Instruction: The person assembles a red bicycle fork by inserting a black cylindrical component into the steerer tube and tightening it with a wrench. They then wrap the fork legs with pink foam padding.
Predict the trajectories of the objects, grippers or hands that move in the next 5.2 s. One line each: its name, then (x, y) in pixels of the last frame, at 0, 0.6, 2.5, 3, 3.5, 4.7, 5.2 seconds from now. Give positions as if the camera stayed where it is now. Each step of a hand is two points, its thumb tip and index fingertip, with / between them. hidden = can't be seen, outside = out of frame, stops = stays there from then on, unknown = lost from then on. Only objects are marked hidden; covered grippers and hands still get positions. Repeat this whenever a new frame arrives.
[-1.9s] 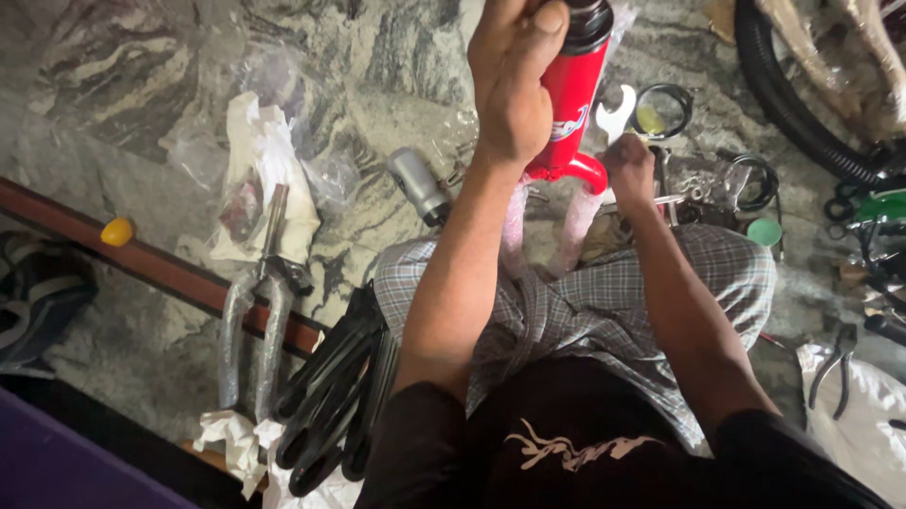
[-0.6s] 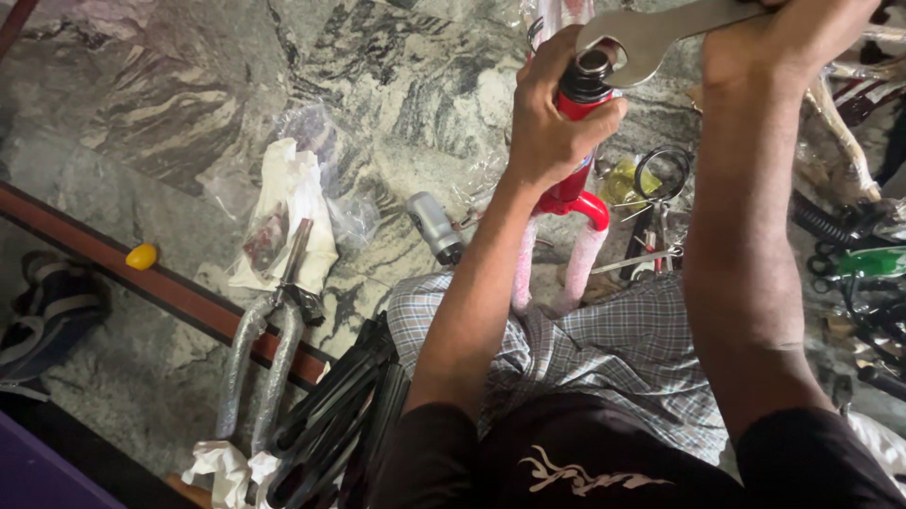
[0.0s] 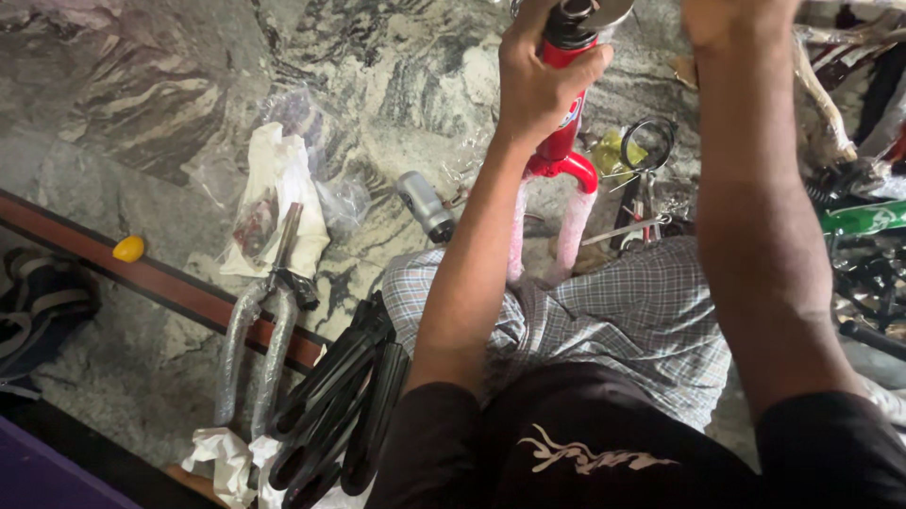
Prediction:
large flat double-ended steel wrench: hidden (626, 174) hidden hidden (740, 86) hidden hidden
left hand: (609, 57)/(590, 8) (598, 65)/outside (607, 74)/(582, 10) (598, 64)/(579, 10) (600, 66)/outside (598, 73)/(569, 6) (589, 171)/(561, 147)

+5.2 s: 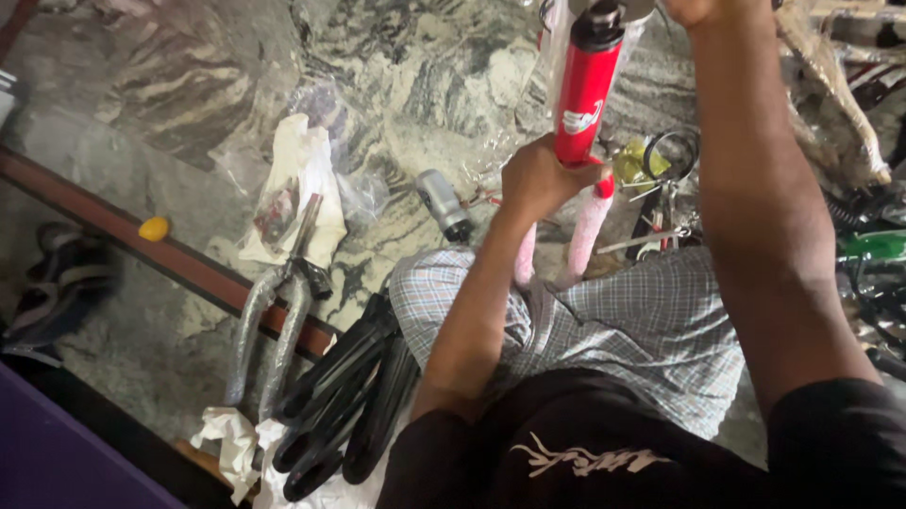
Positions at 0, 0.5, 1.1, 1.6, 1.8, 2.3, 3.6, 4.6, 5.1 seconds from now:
red bicycle fork and head tube with pink-wrapped legs: (573, 153) (585, 166) (575, 156) (571, 116) (571, 101) (581, 142) (580, 68) (576, 71) (565, 70)
large flat double-ended steel wrench: hidden hidden (762, 207) (524, 220) (547, 214) (636, 305) (644, 327) stops
left hand: (606, 174)/(579, 150) (615, 184)/(591, 163) (600, 191)/(586, 176) (542, 159)/(529, 142) (532, 154)/(516, 133) (559, 186)/(544, 164) (565, 90)/(553, 78) (554, 96)/(543, 85) (572, 133)/(559, 117)

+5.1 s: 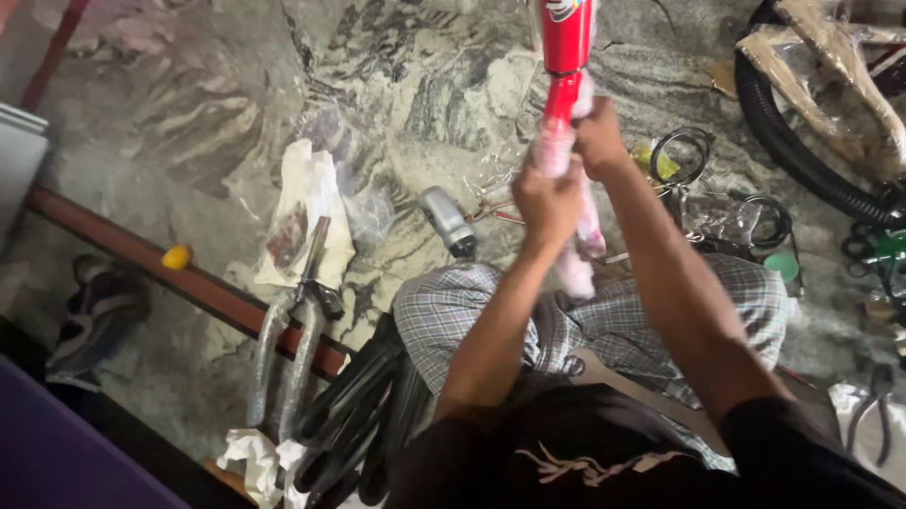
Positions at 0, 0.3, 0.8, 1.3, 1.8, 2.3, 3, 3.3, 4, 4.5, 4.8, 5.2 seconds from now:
red bicycle fork and head tube with pink-wrapped legs: (565, 88) (550, 100) (568, 83) (557, 118) (582, 82) (575, 106) (575, 107) (553, 100) (563, 98) (566, 69) (553, 93) (516, 103)
left hand: (573, 155)/(559, 139) (575, 131)/(566, 123) (614, 153)/(600, 141) (539, 109)/(562, 104) (580, 140)/(574, 146) (574, 98)/(606, 91) (608, 181)/(548, 135) (531, 138)/(519, 127) (615, 168)/(583, 143) (543, 104)/(561, 116) (601, 171)/(590, 157) (497, 98)/(521, 93)
right hand: (555, 132)/(556, 127) (520, 206)/(538, 180) (557, 117)/(565, 92) (542, 178)/(582, 126) (603, 107)/(611, 65) (555, 133)/(623, 72) (550, 141)/(562, 111) (553, 144)/(561, 124) (559, 131)/(565, 107) (556, 178)/(571, 148) (590, 109)/(582, 100) (517, 202)/(532, 184)

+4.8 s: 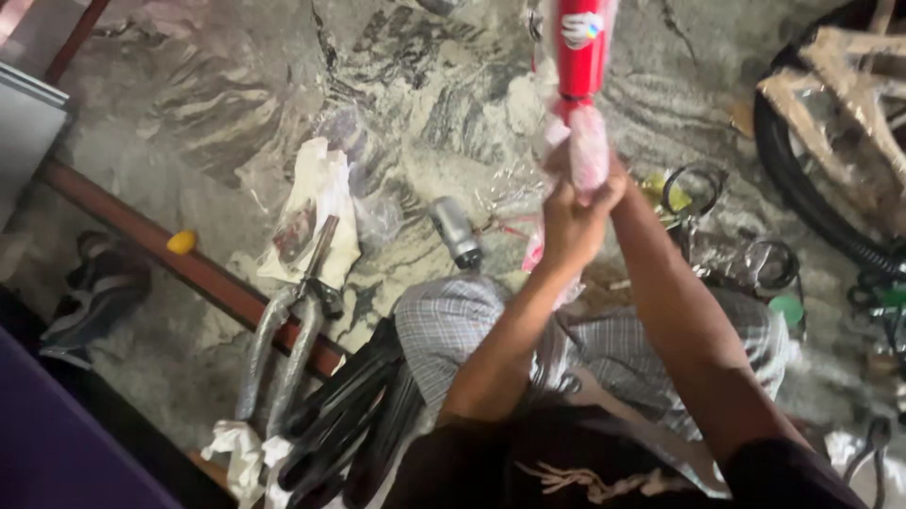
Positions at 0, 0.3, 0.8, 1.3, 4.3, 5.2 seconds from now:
red bicycle fork and head tube with pink-wrapped legs: (576, 105) (540, 112) (602, 120) (562, 123) (577, 184) (579, 180)
large flat double-ended steel wrench: (634, 418) (634, 418) (634, 418) (634, 418) (691, 72) (676, 272)
left hand: (619, 182)/(608, 169) (522, 106)/(544, 103) (747, 265)/(718, 239) (566, 170)/(541, 140) (611, 205)/(593, 193) (610, 202)/(594, 192)
right hand: (611, 123)/(603, 114) (534, 208)/(549, 191) (543, 161)/(546, 128) (551, 167)/(557, 143) (711, 73)/(689, 52) (684, 233)/(668, 233)

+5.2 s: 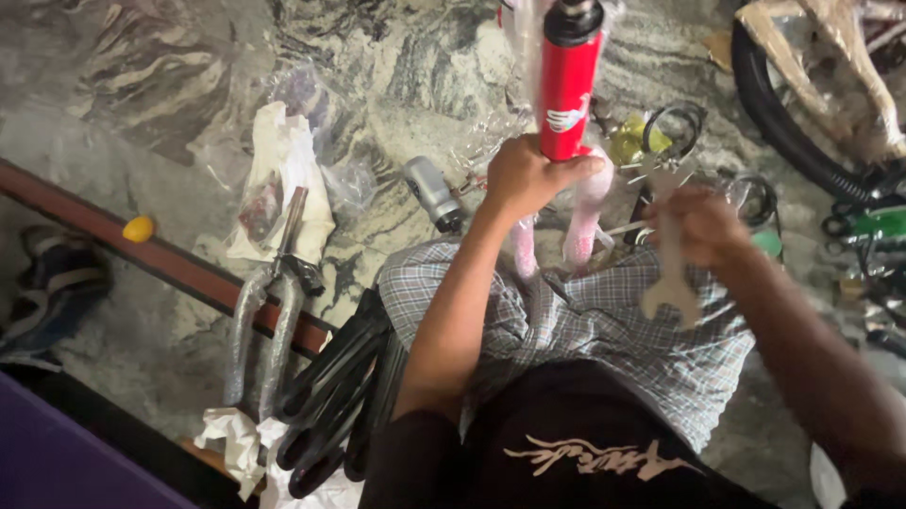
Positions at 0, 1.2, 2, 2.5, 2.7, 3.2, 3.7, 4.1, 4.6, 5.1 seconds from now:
red bicycle fork and head tube with pink-wrapped legs: (562, 150) (561, 180) (563, 175) (562, 176) (564, 175) (559, 177) (564, 180) (561, 176) (553, 161) (560, 158)
large flat double-ended steel wrench: (668, 238) (739, 22) (709, 20) (741, 19) outside outside (694, 15) (700, 60) (643, 205) (681, 194)
left hand: (597, 172)/(578, 161) (597, 199)/(580, 186) (600, 192)/(576, 179) (601, 196)/(576, 184) (601, 196)/(583, 184) (599, 195)/(580, 183) (604, 198)/(582, 184) (599, 197)/(571, 174) (540, 191)/(529, 181) (549, 184)/(536, 178)
right hand: (670, 194)/(654, 195) (689, 90)/(661, 14) (676, 55)/outside (716, 77)/(702, 70) (673, 19)/outside (649, 20)/outside (650, 57)/(664, 4) (666, 80)/(684, 64) (615, 195)/(629, 183) (561, 169)/(579, 142)

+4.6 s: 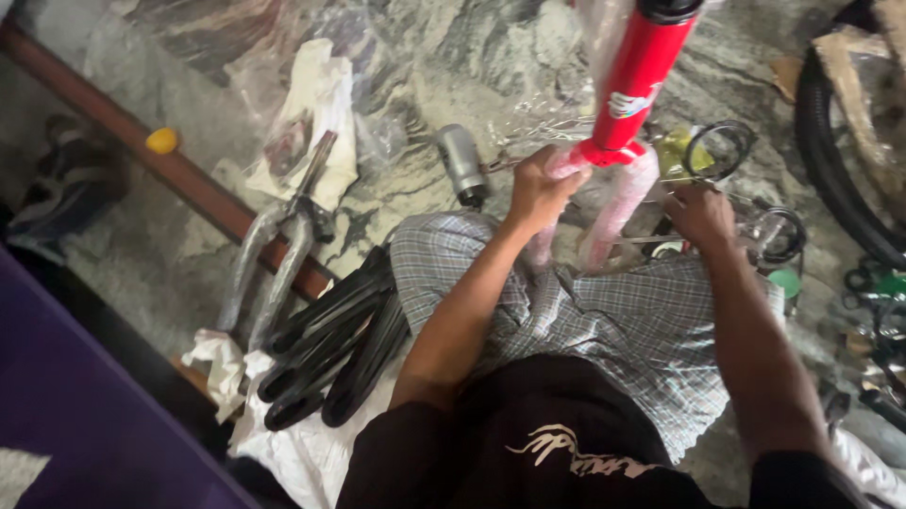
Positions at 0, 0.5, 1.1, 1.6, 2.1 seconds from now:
red bicycle fork and head tube with pink-wrapped legs: (606, 147) (614, 145) (595, 129) (604, 119) (613, 117)
large flat double-ended steel wrench: (687, 212) (740, 200) stops
left hand: (585, 174)/(576, 162) (597, 169)/(585, 160) (579, 151)/(571, 147) (587, 148)/(571, 142) (595, 166)/(575, 140)
right hand: (656, 199)/(673, 190) (611, 158)/(637, 133) (611, 145)/(626, 136) (611, 150)/(636, 126) (661, 165)/(685, 142)

